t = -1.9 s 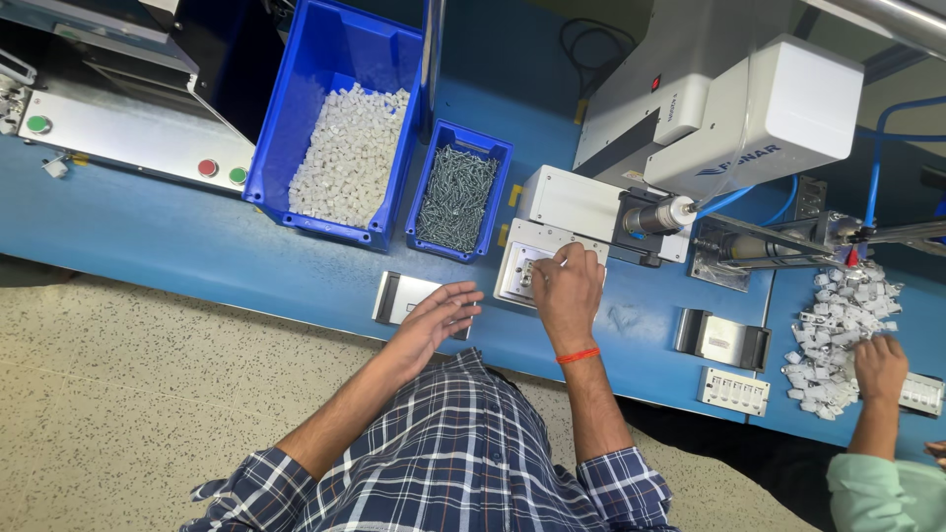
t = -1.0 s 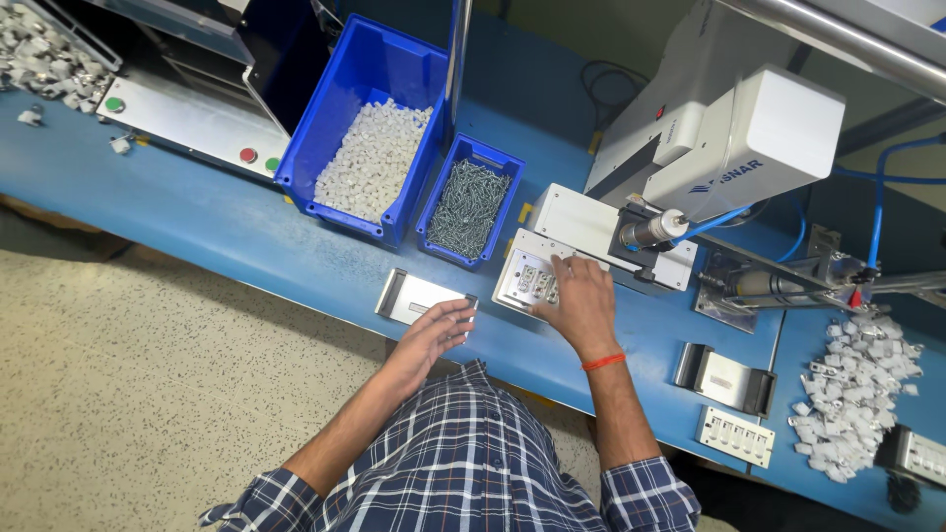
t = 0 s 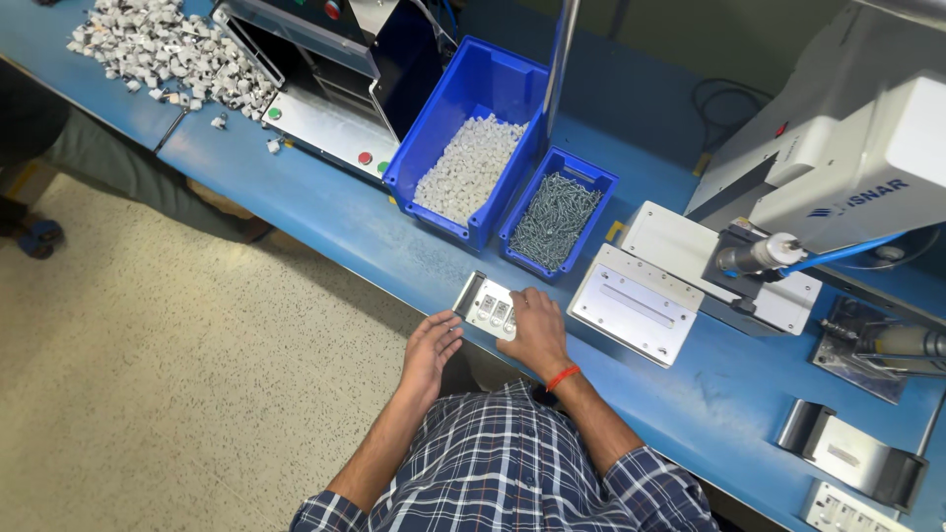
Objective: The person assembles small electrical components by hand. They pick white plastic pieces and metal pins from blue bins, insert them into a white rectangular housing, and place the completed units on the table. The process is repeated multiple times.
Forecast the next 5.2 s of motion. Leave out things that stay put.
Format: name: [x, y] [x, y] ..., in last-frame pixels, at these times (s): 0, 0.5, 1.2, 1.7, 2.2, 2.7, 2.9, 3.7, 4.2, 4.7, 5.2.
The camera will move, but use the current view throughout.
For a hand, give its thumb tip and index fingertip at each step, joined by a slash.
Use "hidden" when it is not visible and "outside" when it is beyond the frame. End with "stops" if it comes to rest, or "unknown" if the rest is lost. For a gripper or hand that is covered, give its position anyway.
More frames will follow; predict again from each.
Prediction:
handful of small white plastic pieces: hidden hidden hidden [466, 192] [458, 194] [453, 192] [452, 191] [469, 297] [484, 324] [452, 314] [445, 319]
left hand: [445, 324]/[450, 313] [435, 248]/[439, 237] [492, 207]/[494, 200] [470, 177]/[481, 174] [465, 184]/[469, 175] [459, 184]/[468, 184] [458, 172]/[469, 187] [481, 278]/[498, 285] [499, 306]/[514, 308] [461, 301]/[474, 306] [461, 295]/[469, 308]
right hand: [502, 339]/[512, 293] [493, 323]/[504, 281] [511, 335]/[528, 323] [519, 328]/[532, 312] [520, 330]/[533, 314] [516, 327]/[528, 310] [514, 325]/[525, 308] [502, 304]/[511, 290] [502, 317]/[502, 311] [536, 328]/[538, 320] [527, 316]/[529, 309]

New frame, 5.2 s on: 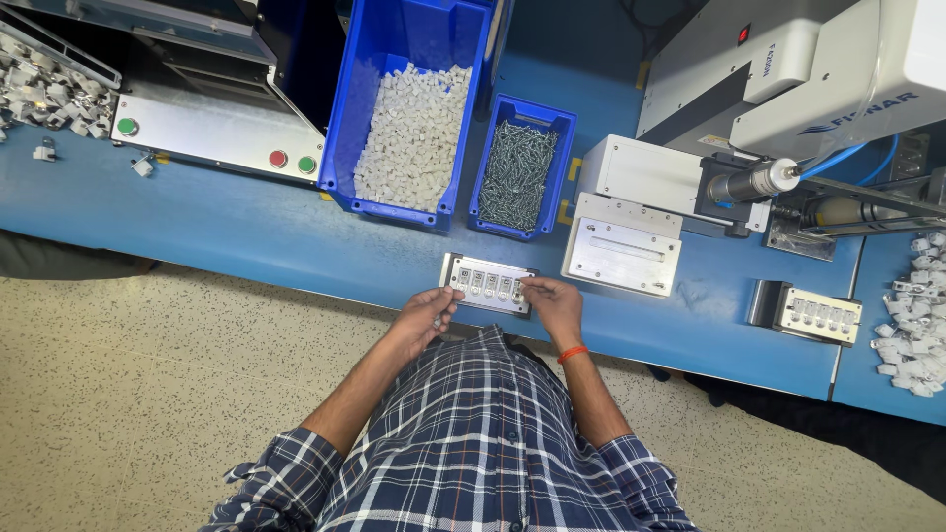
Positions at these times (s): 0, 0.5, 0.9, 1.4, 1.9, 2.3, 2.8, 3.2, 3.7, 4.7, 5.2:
handful of small white plastic pieces: [440, 321] [437, 321] [442, 319] [460, 316] [479, 303] [454, 318] [442, 323] [444, 315] [462, 310] [444, 310] [447, 298]
left hand: [449, 291]/[462, 300] [447, 297]/[462, 296] [451, 295]/[462, 295] [473, 292]/[484, 292] [482, 296]/[491, 289] [464, 302]/[473, 296] [457, 302]/[467, 297] [455, 299]/[470, 289] [469, 295]/[486, 285] [445, 298]/[457, 292] [448, 293]/[463, 275]
right hand: [524, 290]/[523, 281] [523, 288]/[524, 281] [528, 285]/[542, 273] [518, 294]/[532, 274] [500, 307]/[497, 296] [519, 286]/[518, 277] [511, 285]/[512, 279] [509, 281]/[513, 274] [483, 306]/[477, 294] [501, 283]/[505, 277] [498, 275]/[501, 269]

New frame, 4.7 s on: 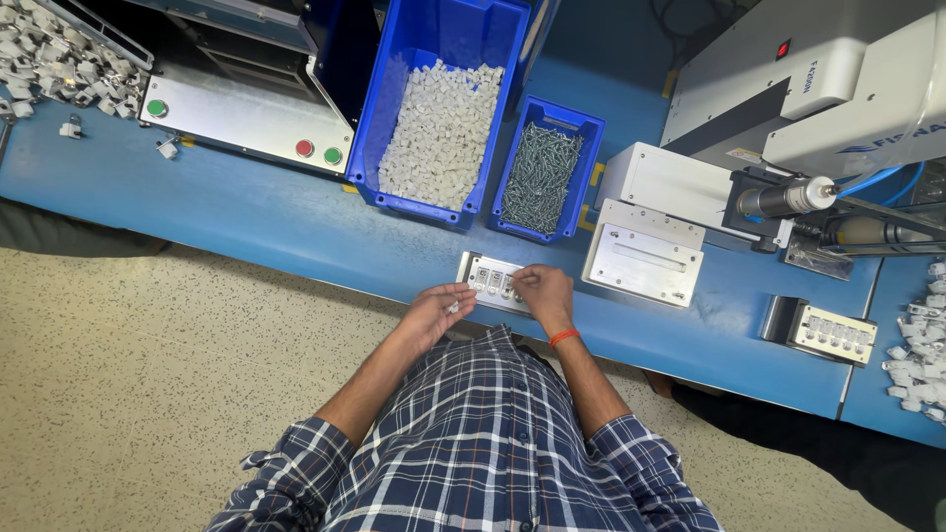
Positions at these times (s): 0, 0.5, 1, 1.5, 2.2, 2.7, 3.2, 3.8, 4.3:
handful of small white plastic pieces: [454, 306] [459, 294] [477, 297] [468, 294] [455, 289] [451, 298] [460, 295] [433, 221] hidden
left hand: [456, 294]/[468, 289] [460, 289]/[477, 273] [476, 298]/[492, 277] [484, 304]/[494, 285] [462, 294]/[472, 282] [458, 284]/[466, 278] [470, 281]/[480, 274] [435, 196]/[447, 193] [439, 222]/[434, 208]
right hand: [513, 283]/[517, 277] [510, 275]/[514, 269] [483, 299]/[478, 284] [485, 302]/[482, 297] [504, 282]/[507, 274] [505, 278]/[508, 270] [490, 284]/[490, 267] [511, 285]/[508, 274] [495, 275]/[496, 271]

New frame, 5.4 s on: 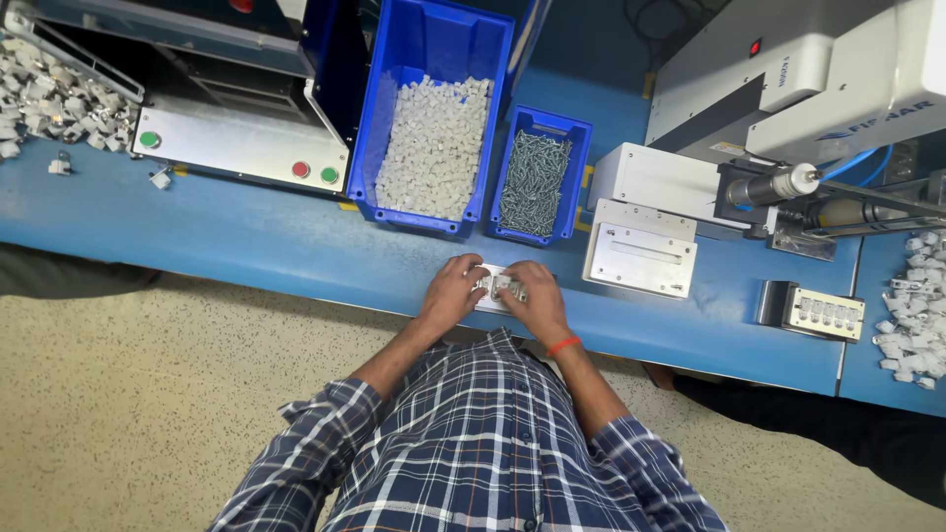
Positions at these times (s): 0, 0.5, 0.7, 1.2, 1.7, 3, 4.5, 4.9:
white five-slot fixture tray: [500, 290] [500, 290] [500, 290] [500, 290] [500, 290] hidden [800, 374] [787, 373]
left hand: [482, 291]/[486, 273] [489, 268]/[490, 271] [504, 280]/[507, 268] [494, 273]/[498, 268] [473, 255]/[497, 255] [88, 155]/[113, 149] [460, 286]/[439, 210] [444, 287]/[406, 209]
right hand: [503, 292]/[508, 276] [516, 301]/[520, 287] [544, 295]/[545, 285] [533, 300]/[538, 282] [498, 281]/[496, 262] [494, 301]/[490, 257] [801, 380]/[797, 344] [778, 380]/[793, 345]

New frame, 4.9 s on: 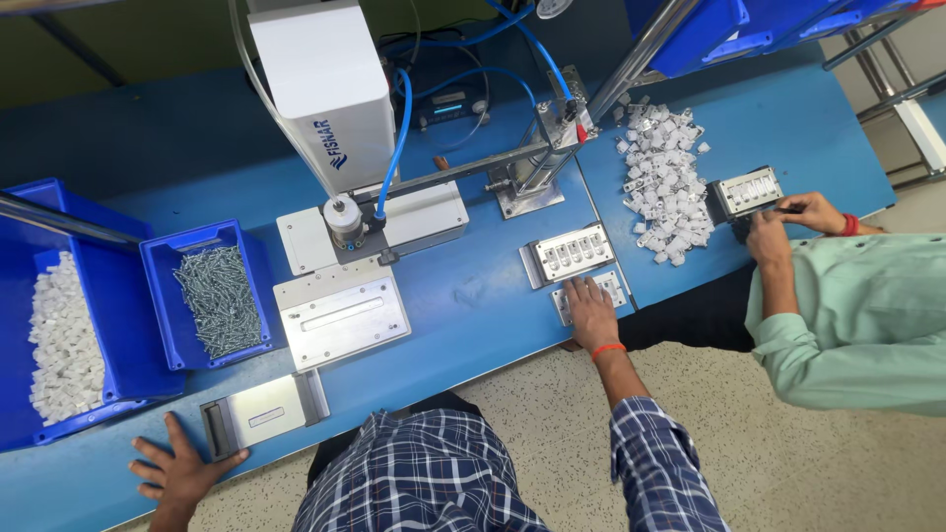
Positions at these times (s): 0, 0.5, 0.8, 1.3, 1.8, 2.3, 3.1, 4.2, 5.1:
white five-slot fixture tray: [573, 251] [559, 250] [567, 251] [351, 328] [312, 337] [329, 327] stops
left hand: [255, 447]/[166, 407] [248, 460]/[155, 426] [254, 457]/[162, 423] [240, 479]/[144, 450] [240, 480]/[146, 448] [240, 464]/[137, 433] [244, 446]/[144, 408] [229, 482]/[131, 451] [228, 482]/[133, 450]
right hand: [577, 313]/[568, 279] [567, 270]/[548, 232] [566, 265]/[559, 237] [370, 352]/[345, 301] [334, 359]/[299, 310] [430, 222]/[431, 219] [426, 180]/[421, 152] [400, 345]/[404, 319] [402, 345]/[410, 320]

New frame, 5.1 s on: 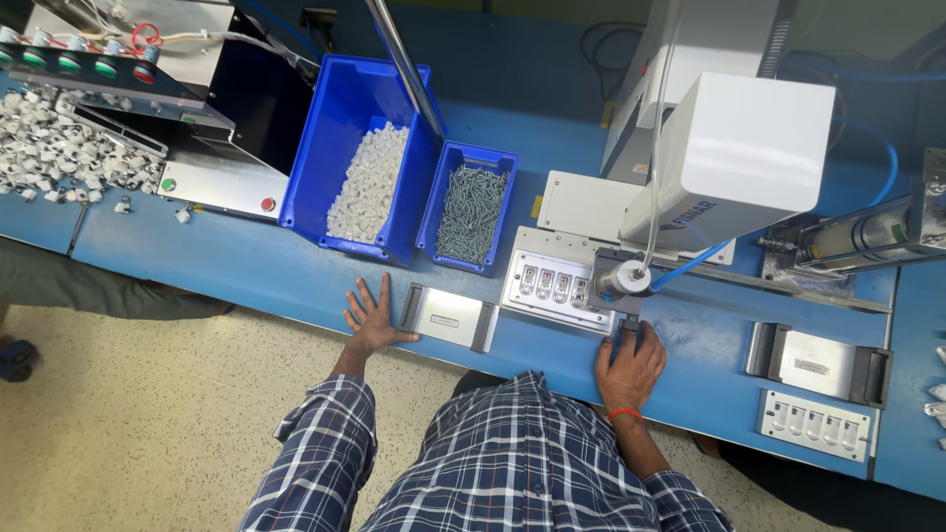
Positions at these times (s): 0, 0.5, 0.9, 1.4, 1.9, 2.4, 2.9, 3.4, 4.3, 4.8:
handful of small metal pins: hidden hidden hidden hidden hidden hidden hidden [453, 210] [467, 253] [468, 286]
right hand: [609, 342]/[631, 326] [609, 342]/[630, 326] [609, 343]/[632, 323] [608, 342]/[631, 327] [609, 341]/[632, 329] [609, 337]/[631, 322] [611, 335]/[635, 319] [612, 336]/[635, 320] [608, 332]/[633, 319] [593, 358]/[595, 352]

